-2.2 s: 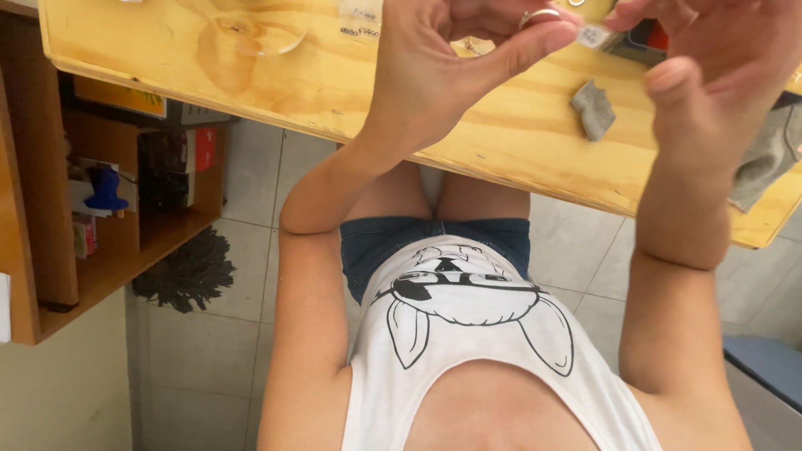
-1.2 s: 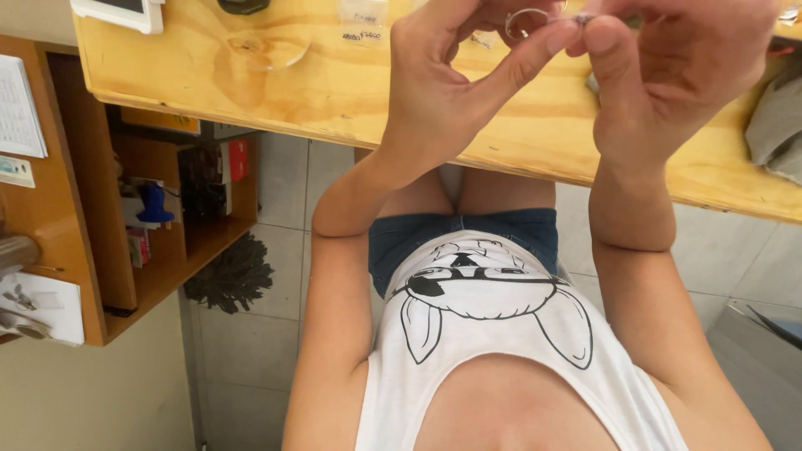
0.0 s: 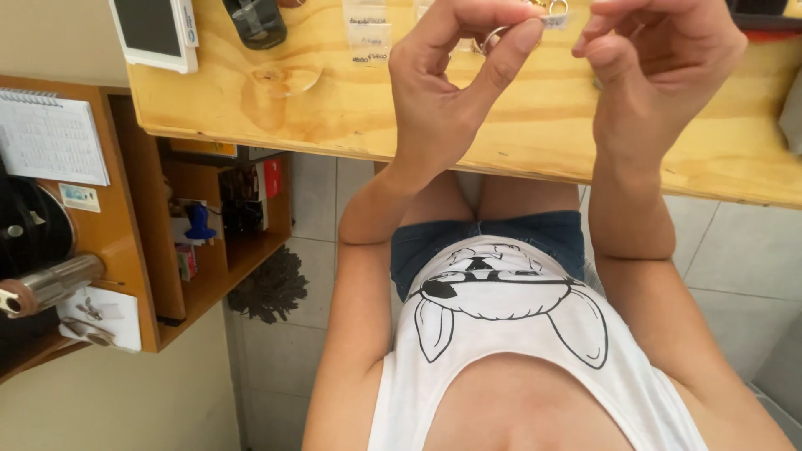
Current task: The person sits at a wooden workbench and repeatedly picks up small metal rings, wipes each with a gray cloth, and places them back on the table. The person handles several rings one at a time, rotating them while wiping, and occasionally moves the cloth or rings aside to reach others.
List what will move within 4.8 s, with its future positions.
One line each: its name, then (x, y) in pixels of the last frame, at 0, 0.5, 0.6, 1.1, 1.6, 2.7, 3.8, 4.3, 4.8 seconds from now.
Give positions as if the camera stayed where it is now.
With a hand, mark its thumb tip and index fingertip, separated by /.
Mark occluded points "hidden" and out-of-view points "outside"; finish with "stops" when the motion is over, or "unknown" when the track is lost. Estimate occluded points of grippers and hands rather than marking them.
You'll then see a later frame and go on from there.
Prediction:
thin silver ring with tag: (496, 40) (515, 59) (504, 67) (496, 81) (524, 38) (575, 43) (588, 98) (562, 137) (563, 122)
left hand: (529, 33)/(526, 25) (549, 58)/(547, 39) (545, 58)/(547, 42) (537, 71)/(512, 50) (544, 54)/(535, 34) (568, 52)/(563, 53) (556, 93)/(541, 29) (539, 116)/(560, 109) (538, 106)/(554, 94)
right hand: (602, 29)/(608, 18) (574, 34)/(619, 32) (571, 29)/(601, 36) (555, 58)/(564, 57) (581, 38)/(574, 34) (615, 52)/(602, 22) (590, 80)/(592, 89) (582, 109)/(567, 127) (586, 98)/(566, 110)

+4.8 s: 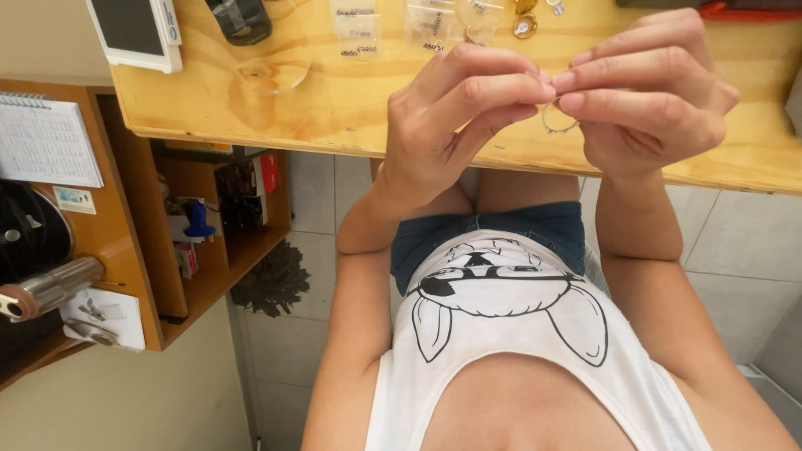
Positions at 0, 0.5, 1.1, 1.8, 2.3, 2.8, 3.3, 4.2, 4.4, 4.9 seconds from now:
thin silver ring with tag: (560, 116) (554, 100) (555, 97) (537, 87) (570, 51) (495, 76) (514, 38) hidden hidden hidden
small gray polishing cloth: (611, 76) (611, 76) (611, 76) hidden hidden (618, 69) (586, 30) (510, 85) (518, 78) (542, 39)
left hand: (533, 100)/(549, 87) (526, 93)/(530, 88) (528, 102)/(520, 89) (521, 79)/(517, 77) (509, 85)/(523, 27) (485, 79)/(485, 74) (504, 43)/(502, 38) (485, 70)/(474, 71) (499, 58)/(485, 67) (531, 52)/(537, 20)
right hand: (584, 90)/(563, 102) (541, 106)/(557, 102) (540, 110)/(561, 97) (525, 126)/(572, 62) (560, 56)/(597, 33) (610, 73)/(620, 59) (614, 48)/(622, 33) (510, 95)/(489, 101) (520, 94)/(501, 102) (534, 79)/(516, 82)

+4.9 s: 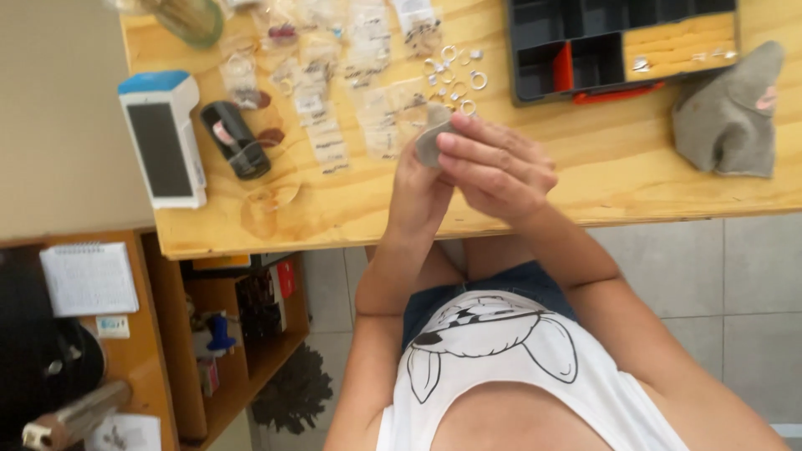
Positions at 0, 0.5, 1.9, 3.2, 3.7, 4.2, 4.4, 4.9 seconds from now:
small gray polishing cloth: (432, 140) (442, 107) (513, 158) (501, 157) stops
wide multi-band silver ring with tag: hidden hidden hidden hidden hidden (591, 118) (526, 149) (434, 159)
left hand: (454, 145)/(454, 125) (446, 120)/(451, 117) (445, 137)/(451, 145) (451, 135)/(447, 134) (453, 155)/(456, 143) (484, 162)/(483, 147) (519, 186)/(507, 163) (429, 172)/(462, 159)
right hand: (449, 163)/(437, 167) (455, 138)/(450, 138) (499, 148)/(503, 140) unknown

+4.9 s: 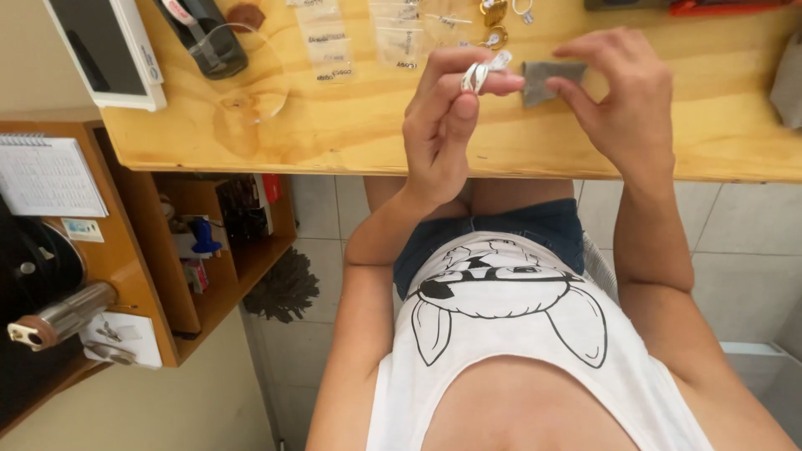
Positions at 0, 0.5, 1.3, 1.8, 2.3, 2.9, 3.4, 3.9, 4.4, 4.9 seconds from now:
small gray polishing cloth: (548, 81) (539, 88) (551, 79) (547, 75) (531, 95) (490, 123) (527, 66) (517, 63) (522, 75) (502, 93)
wide multi-band silver ring with tag: (475, 79) (511, 109) (502, 94) (475, 85) (479, 93) (484, 102) (534, 28) (515, 31) (495, 74) (501, 71)
left hand: (466, 101)/(512, 82) (495, 125)/(512, 122) (488, 113)/(528, 132) (475, 110)/(519, 79) (531, 133)/(543, 95) (465, 120)/(538, 93) (473, 56)/(583, 23) (475, 57)/(558, 45) (485, 91)/(512, 94) (493, 99)/(520, 95)
right hand: (547, 75)/(560, 53) (555, 121)/(551, 68) (543, 77)/(539, 87) (556, 77)/(564, 79) (542, 127)/(547, 117) (488, 129)/(478, 141) (537, 67)/(535, 73) (526, 65)/(527, 66) (530, 78)/(544, 71) (500, 95)/(516, 90)

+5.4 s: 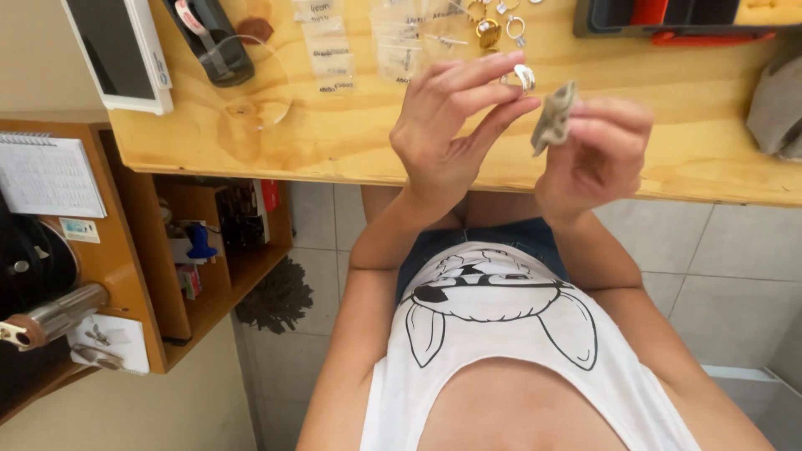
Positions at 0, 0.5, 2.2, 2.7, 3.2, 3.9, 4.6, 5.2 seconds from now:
small gray polishing cloth: (554, 118) (536, 115) (551, 95) (551, 95) (551, 95) (551, 95) (551, 95) (631, 56)
wide multi-band silver ring with tag: (520, 79) (526, 98) (504, 53) stops
silver ring with openwork top: hidden hidden hidden hidden hidden (531, 122) (452, 79) (487, 91)
left hand: (534, 96)/(515, 88) (517, 123)/(530, 99) (463, 121)/(463, 115) (463, 119)/(465, 116) (559, 128)/(562, 91) (527, 124)/(520, 121) (450, 94)/(449, 93) (470, 98)/(469, 96)
right hand: (561, 121)/(572, 120) (543, 102)/(548, 103) unknown

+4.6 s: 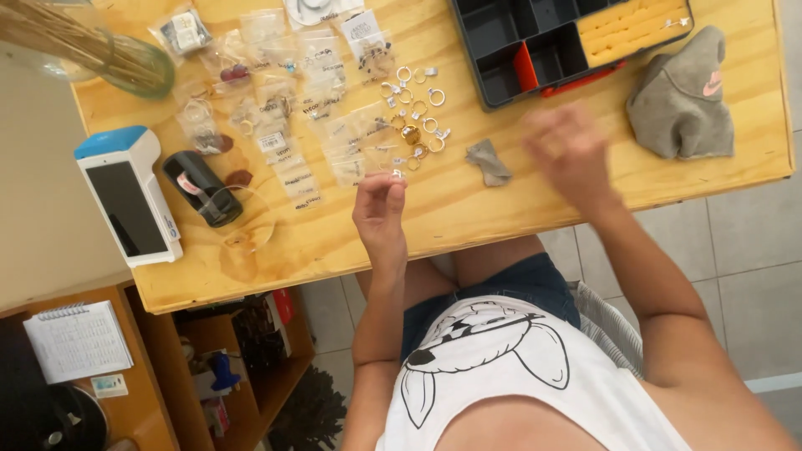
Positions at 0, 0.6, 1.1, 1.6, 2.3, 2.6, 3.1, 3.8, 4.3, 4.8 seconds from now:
small gray polishing cloth: (489, 163) (517, 126) (458, 204) (467, 199) (494, 143) (506, 122) (431, 154) (463, 153) (511, 117) (503, 151)
silver ring with openwork top: (397, 174) (407, 180) hidden hidden (383, 153) (421, 146) (431, 140) (445, 133) (450, 129) (429, 171)
left hand: (399, 185)/(398, 184) (397, 188)/(397, 186) (423, 209)/(425, 204) (429, 198)/(427, 192) (375, 161)/(376, 164) (412, 152)/(407, 154) (404, 173)/(417, 166) (428, 161)/(445, 147) (437, 154)/(442, 145) (416, 182)/(434, 184)
right hand: (520, 136)/(528, 115) (506, 132)/(519, 125) (452, 216)/(466, 213) (453, 213)/(467, 210) (478, 147)/(487, 134) (482, 132)/(501, 113) (435, 166)/(425, 162) (461, 170)/(454, 174) (514, 136)/(506, 128) (497, 154)/(490, 151)

